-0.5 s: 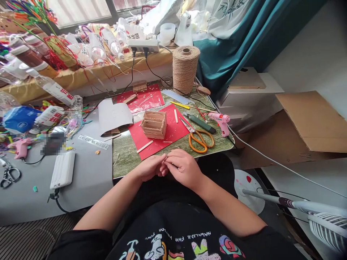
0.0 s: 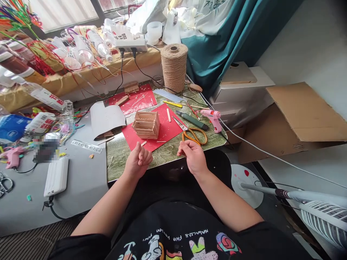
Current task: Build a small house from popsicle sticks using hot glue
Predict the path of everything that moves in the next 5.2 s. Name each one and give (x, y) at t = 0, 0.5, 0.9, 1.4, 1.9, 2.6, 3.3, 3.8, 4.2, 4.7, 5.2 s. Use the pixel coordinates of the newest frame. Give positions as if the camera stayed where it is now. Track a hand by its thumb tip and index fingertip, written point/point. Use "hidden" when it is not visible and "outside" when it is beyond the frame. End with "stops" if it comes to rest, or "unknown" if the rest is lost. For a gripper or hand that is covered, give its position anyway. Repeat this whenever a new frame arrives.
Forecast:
popsicle stick house frame: (146, 125) (146, 125) (146, 125) (146, 124) (147, 124) (147, 126) (145, 127) (143, 127) (142, 126) (140, 126) (139, 125)
left hand: (142, 143)/(142, 158) (170, 148)/(171, 146) (122, 126)/(119, 120) (139, 137)/(137, 111) (138, 135)/(136, 113) (138, 137)/(133, 111) (139, 138)/(130, 113) (135, 138)/(129, 112) (134, 138)/(128, 111) (134, 139)/(127, 112) (133, 140)/(125, 112)
right hand: (178, 143)/(180, 148) (167, 153)/(162, 148) (171, 138)/(169, 124) (153, 134)/(155, 110) (152, 132)/(153, 111) (151, 135)/(154, 110) (143, 128)/(132, 120) (135, 124)/(131, 124) (137, 123)/(132, 123) (134, 129)/(130, 124) (137, 131)/(131, 125)

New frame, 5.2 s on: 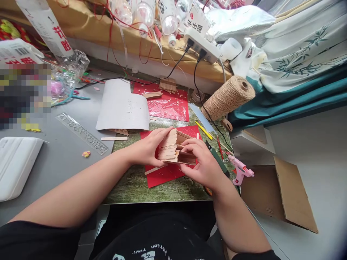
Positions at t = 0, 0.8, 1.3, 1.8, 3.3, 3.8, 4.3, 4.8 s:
popsicle stick house frame: (175, 146) (175, 144) (176, 145) (176, 142) (179, 135) (170, 135) (171, 136) (168, 131)
flat popsicle stick panels: (186, 155) (203, 157) (219, 160) (217, 152) (200, 152) stops
left hand: (162, 162)/(174, 127) (163, 161)/(169, 124) (165, 159)/(172, 127) (165, 157)/(170, 124) (169, 153)/(170, 119) (168, 151)/(166, 120) (172, 154)/(170, 123) (165, 147)/(165, 118)
right hand: (183, 163)/(183, 156) (206, 168)/(215, 153) (232, 157)/(231, 152) (228, 152)/(222, 147) (186, 152)/(183, 145) (178, 161)/(178, 154) (174, 153)/(176, 150) (170, 147)/(175, 144)

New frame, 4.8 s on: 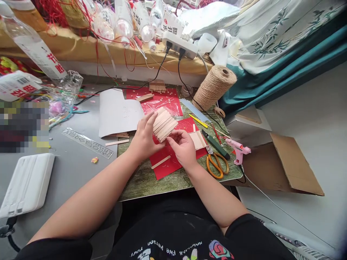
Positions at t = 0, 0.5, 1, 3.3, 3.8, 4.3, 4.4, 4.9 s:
popsicle stick house frame: (164, 124) (164, 123) (165, 122) (165, 120) (149, 109) (174, 117) stops
left hand: (164, 140)/(159, 112) (163, 143)/(163, 119) (163, 138)/(167, 127) (167, 132)/(159, 118) (141, 113)/(137, 104) (160, 119)/(167, 115) (163, 121)/(164, 114) (164, 124)/(162, 117)
right hand: (168, 137)/(172, 134) (162, 143)/(175, 116) (163, 137)/(167, 119) (171, 177)/(172, 157) (171, 177)/(171, 158) (190, 144)/(191, 138) (188, 141)/(189, 137) (198, 136)/(196, 137)

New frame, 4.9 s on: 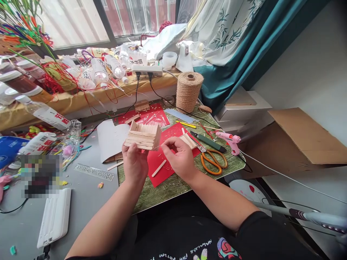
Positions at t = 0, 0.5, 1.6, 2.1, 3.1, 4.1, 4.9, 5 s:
popsicle stick house frame: (143, 136) (133, 137) (153, 143) (150, 143) stops
pink hot glue gun: (230, 139) (230, 139) (230, 139) (230, 139) (229, 138) (187, 165) (181, 166) (181, 166)
left hand: (136, 143)/(134, 137) (125, 143)/(123, 138) (160, 161)/(146, 146) (160, 160)/(143, 143) (153, 158)/(148, 150) (156, 158)/(152, 152) (156, 159)/(152, 153) (156, 159)/(149, 151)
right hand: (163, 145)/(164, 146) (176, 150)/(174, 149) (155, 159)/(157, 138) (151, 160)/(154, 138) (222, 145)/(231, 139) (182, 173)/(176, 165) (177, 172)/(180, 174) (176, 172)/(177, 172)

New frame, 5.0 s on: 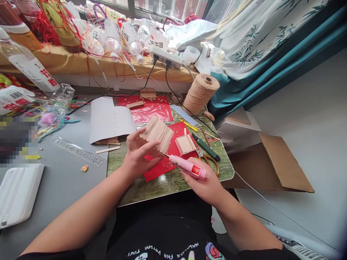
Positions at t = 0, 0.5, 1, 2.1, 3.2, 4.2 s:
pink hot glue gun: (188, 166) (184, 169) (181, 169) (179, 170) (181, 170) (181, 170)
right hand: (182, 172)/(182, 172) (181, 174)/(179, 173) (179, 174)/(179, 174) (179, 173)/(175, 170) (181, 172)/(182, 176) (182, 173)/(184, 177)

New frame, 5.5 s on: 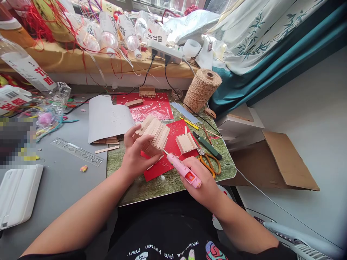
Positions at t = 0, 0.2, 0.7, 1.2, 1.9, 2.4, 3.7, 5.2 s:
left hand: (158, 152)/(152, 139) (157, 152)/(152, 139) (156, 151)/(153, 139) (155, 152)/(154, 139) (156, 152)/(154, 141) (157, 152)/(154, 142) (157, 153)/(156, 142) (144, 126)/(151, 128)

